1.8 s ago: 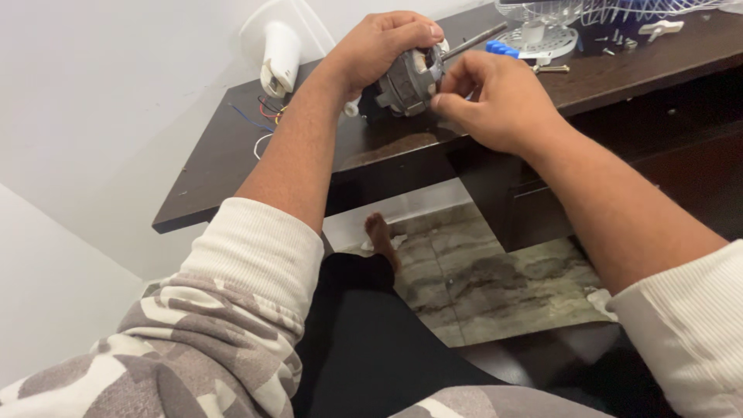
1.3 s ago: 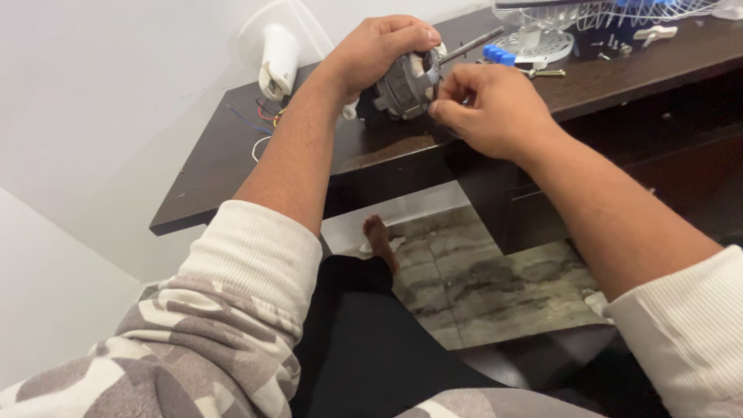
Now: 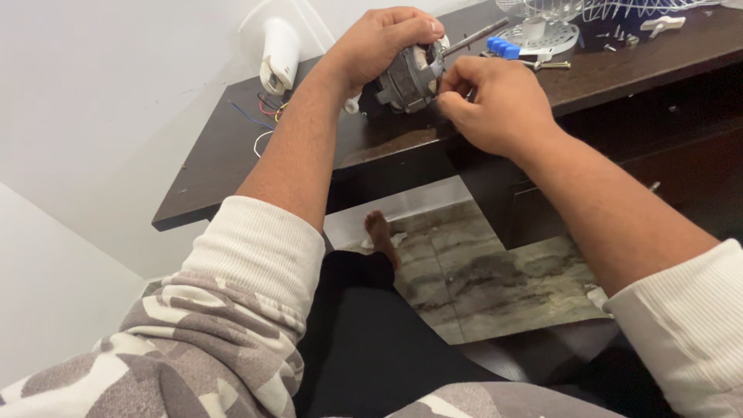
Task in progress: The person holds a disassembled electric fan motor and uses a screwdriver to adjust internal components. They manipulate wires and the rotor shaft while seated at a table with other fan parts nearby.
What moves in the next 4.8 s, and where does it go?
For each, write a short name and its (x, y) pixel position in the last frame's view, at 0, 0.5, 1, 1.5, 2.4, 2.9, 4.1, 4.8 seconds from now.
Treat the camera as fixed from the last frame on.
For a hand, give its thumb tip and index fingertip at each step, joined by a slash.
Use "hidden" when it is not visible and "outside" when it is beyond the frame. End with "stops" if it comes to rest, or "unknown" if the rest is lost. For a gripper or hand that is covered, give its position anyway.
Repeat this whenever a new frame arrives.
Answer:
thin blue metal screwdriver tool: hidden (467, 102) (468, 101) (462, 99) (469, 132) (467, 94) (458, 118) (456, 114)
left hand: (433, 34)/(441, 39) (436, 33)/(444, 40) (432, 35)/(442, 39) (433, 32)/(441, 37) (434, 36)/(432, 47) (438, 36)/(431, 48) (401, 42)/(385, 68) (439, 45)/(442, 51)
right hand: (443, 100)/(449, 96) (443, 102)/(449, 98) (442, 100)/(450, 99) (472, 71)/(470, 89) (487, 133)/(489, 119) (488, 83)/(482, 93) (469, 110)/(460, 127) (475, 119)/(466, 112)

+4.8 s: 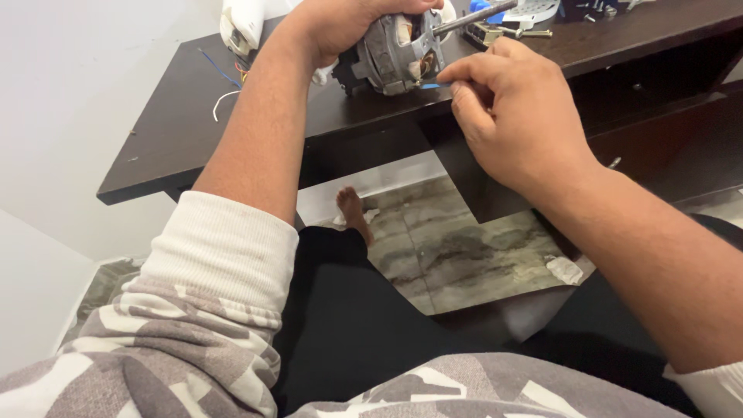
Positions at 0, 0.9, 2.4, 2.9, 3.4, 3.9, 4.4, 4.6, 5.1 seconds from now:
grey metal fan motor with shaft: (396, 52) (397, 58) (408, 61) (422, 73) (420, 69) (416, 77) (422, 76) stops
thin blue metal screwdriver tool: (439, 85) (444, 88) (460, 102) (459, 112) (439, 117) (440, 117) (436, 117) (438, 118) (447, 116)
left hand: (421, 8)/(424, 17) (390, 17)/(389, 36) (444, 17)/(450, 17) (464, 43)/(479, 1) (457, 35)/(461, 33) (455, 41)/(456, 40) (459, 40)/(458, 37) stops
right hand: (459, 91)/(450, 83) (457, 96)/(456, 98) (449, 109)/(450, 104) (460, 111)/(462, 109) (449, 118)/(446, 123) (450, 124)/(450, 129) (456, 118)/(453, 124) (449, 121)/(476, 124) (453, 128)/(453, 125)

